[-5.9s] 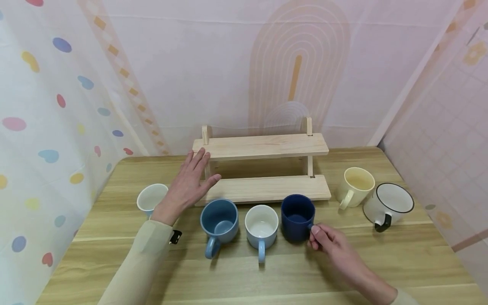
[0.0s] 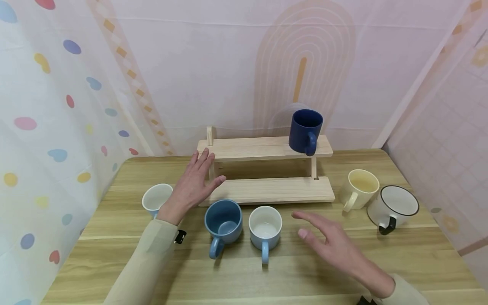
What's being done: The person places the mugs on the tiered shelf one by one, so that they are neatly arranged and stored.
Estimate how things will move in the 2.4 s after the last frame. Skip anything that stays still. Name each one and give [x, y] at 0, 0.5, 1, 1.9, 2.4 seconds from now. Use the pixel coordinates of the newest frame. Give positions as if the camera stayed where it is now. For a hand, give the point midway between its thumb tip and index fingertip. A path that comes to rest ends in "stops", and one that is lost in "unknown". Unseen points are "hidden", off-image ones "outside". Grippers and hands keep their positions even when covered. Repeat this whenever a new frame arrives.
right hand: [284, 219] [277, 240] [268, 249] [254, 253] [262, 254]

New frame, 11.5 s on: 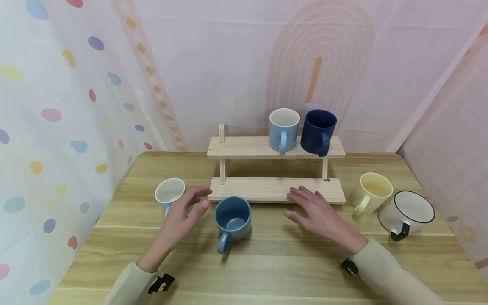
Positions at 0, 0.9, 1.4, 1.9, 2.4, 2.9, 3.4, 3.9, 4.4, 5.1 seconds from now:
teal blue mug: [233, 219] [233, 219] [233, 219] [233, 219] [232, 217] [232, 214] [229, 191] [236, 166] [239, 141] [245, 127]
left hand: [199, 194] [193, 230] [205, 237] [215, 239] [213, 238] [208, 234] [205, 215] [212, 192] [220, 161] [233, 141]

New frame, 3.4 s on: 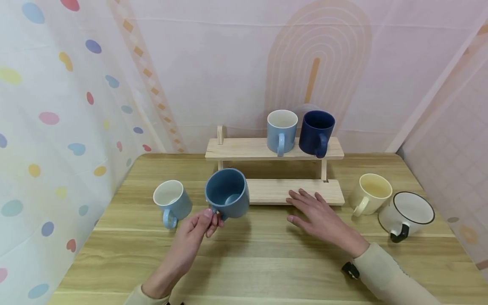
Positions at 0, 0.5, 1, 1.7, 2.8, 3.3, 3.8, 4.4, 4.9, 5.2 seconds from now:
teal blue mug: [227, 193] [234, 168] [236, 143] [243, 128] [247, 130] stops
left hand: [203, 217] [210, 194] [217, 163] [231, 143] [239, 140] [227, 147] [217, 164] [185, 182] [153, 197] [142, 204]

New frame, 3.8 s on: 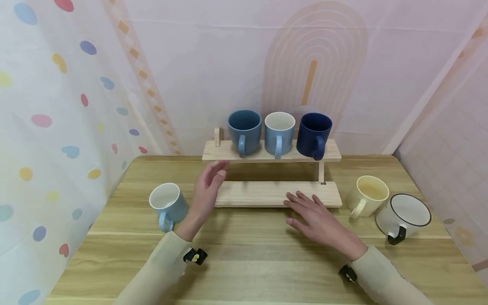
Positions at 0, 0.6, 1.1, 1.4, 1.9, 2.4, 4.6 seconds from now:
light blue mug with white interior: [169, 204] [169, 204] [169, 204] [169, 204] [169, 204] [169, 204] [182, 194]
left hand: [215, 166] [182, 185] [149, 200] [138, 207] [133, 215] [143, 219] [165, 213]

